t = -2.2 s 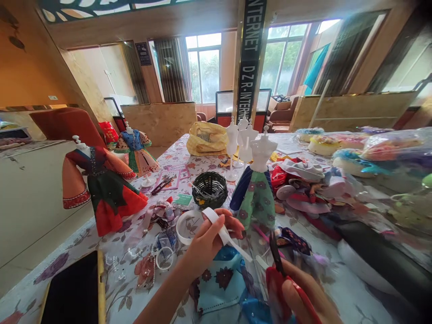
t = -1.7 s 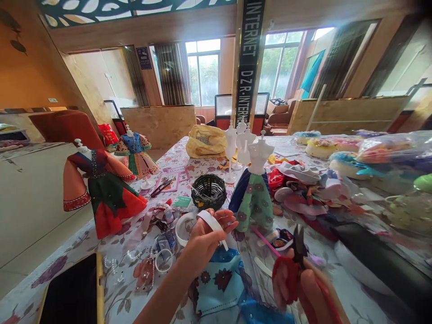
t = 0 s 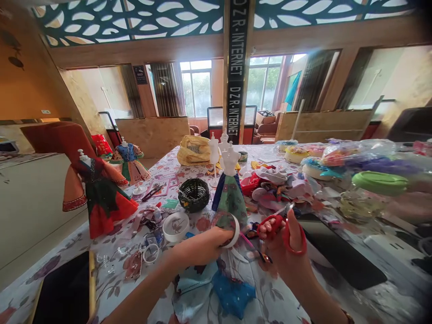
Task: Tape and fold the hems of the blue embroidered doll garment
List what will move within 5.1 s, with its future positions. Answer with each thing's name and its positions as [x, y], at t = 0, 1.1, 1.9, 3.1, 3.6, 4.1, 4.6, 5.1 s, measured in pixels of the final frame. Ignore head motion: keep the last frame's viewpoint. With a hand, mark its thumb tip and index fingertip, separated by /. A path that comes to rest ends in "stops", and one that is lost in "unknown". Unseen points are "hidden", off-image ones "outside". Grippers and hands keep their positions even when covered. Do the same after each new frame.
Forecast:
red-handled scissors: [283, 225] [283, 226] [262, 247] [260, 245] [263, 263] [266, 265] [269, 267] [269, 267]
white tape roll: [226, 229] hidden hidden [259, 222] stops
cut strip of white tape: [290, 210] [276, 202] [242, 238] [209, 237] [207, 235] [205, 236] [203, 237] [202, 247]
right hand: [292, 210]/[276, 228] [289, 205]/[272, 228] [262, 227]/[257, 269] [241, 247]/[259, 257] [264, 268]/[266, 269] unknown

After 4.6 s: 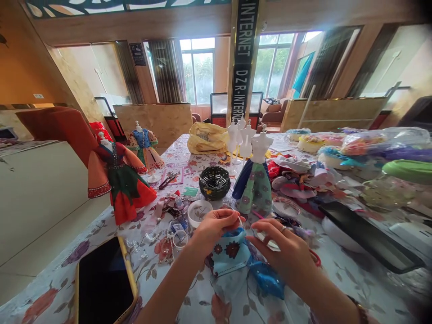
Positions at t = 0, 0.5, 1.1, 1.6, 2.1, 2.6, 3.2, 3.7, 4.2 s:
cut strip of white tape: [240, 222] [239, 231] [235, 244] [233, 265] [235, 269] [233, 265] [232, 265] [224, 265] [227, 263]
left hand: [241, 213]/[241, 218] [239, 228]/[237, 230] [226, 238]/[229, 254] [230, 269]/[228, 267] [234, 283]/[229, 274] [225, 268]/[222, 267] [225, 269]/[224, 267] [218, 260]/[221, 259] [216, 267]/[217, 265]
right hand: [251, 234]/[251, 232] [246, 232]/[243, 237] [244, 241]/[244, 249] [255, 260]/[238, 253] [265, 275]/[244, 265] [252, 262]/[244, 258] [235, 256]/[232, 254] [232, 262]/[229, 265] [236, 260]/[235, 264]

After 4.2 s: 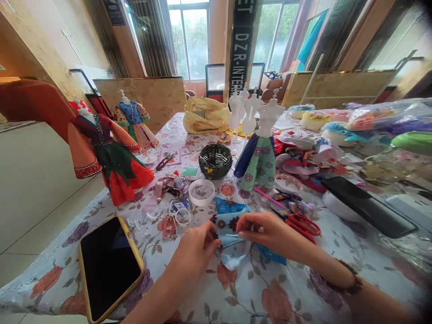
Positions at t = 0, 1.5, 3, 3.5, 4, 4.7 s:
cut strip of white tape: [230, 237] [239, 222] [234, 230] stops
left hand: [219, 240]/[220, 239] [228, 249]/[229, 237] [225, 248]/[223, 226] stops
right hand: [239, 233]/[239, 238] [248, 225]/[240, 219] [238, 263]/[240, 237] [237, 259]/[240, 237] stops

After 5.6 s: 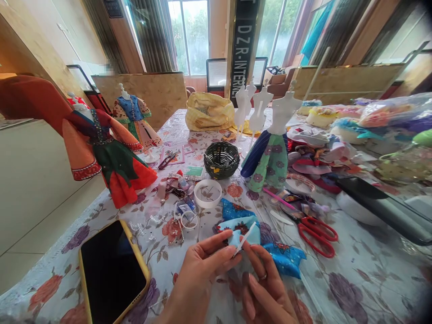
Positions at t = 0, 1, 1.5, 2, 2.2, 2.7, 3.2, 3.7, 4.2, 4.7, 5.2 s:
cut strip of white tape: [244, 238] [245, 253] [242, 254] [240, 258] [239, 257] [240, 256] [239, 256] [237, 257] [240, 256] stops
left hand: [234, 245]/[230, 232] [242, 255]/[236, 236] [237, 257]/[231, 237] [237, 260]/[232, 240] [236, 258]/[230, 240] [237, 252]/[229, 240] [238, 253]/[230, 238] [234, 254]/[230, 237] [236, 250]/[230, 240] [242, 256]/[232, 240] [240, 255]/[228, 237]
right hand: [251, 274]/[252, 248] [257, 247]/[263, 229] [255, 253]/[260, 240] [254, 258]/[255, 248] [254, 258]/[252, 249] [255, 257]/[254, 249] [254, 254]/[255, 246] [256, 254]/[254, 248] [253, 258]/[252, 253] [256, 257]/[253, 254] [260, 253]/[257, 249]

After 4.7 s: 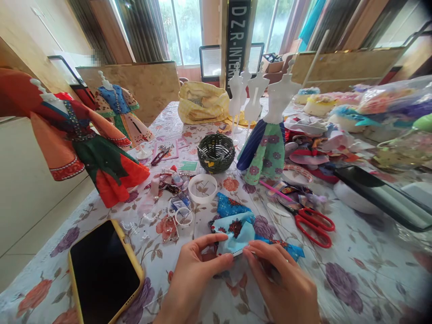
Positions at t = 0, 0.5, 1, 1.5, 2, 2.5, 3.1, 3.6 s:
right hand: [251, 253]/[249, 250] [255, 249]/[253, 244] [255, 245]/[252, 242] [258, 244]/[251, 249] [252, 244]/[248, 252] [250, 244]/[248, 252] [249, 244]/[246, 252] [254, 239]/[248, 244]

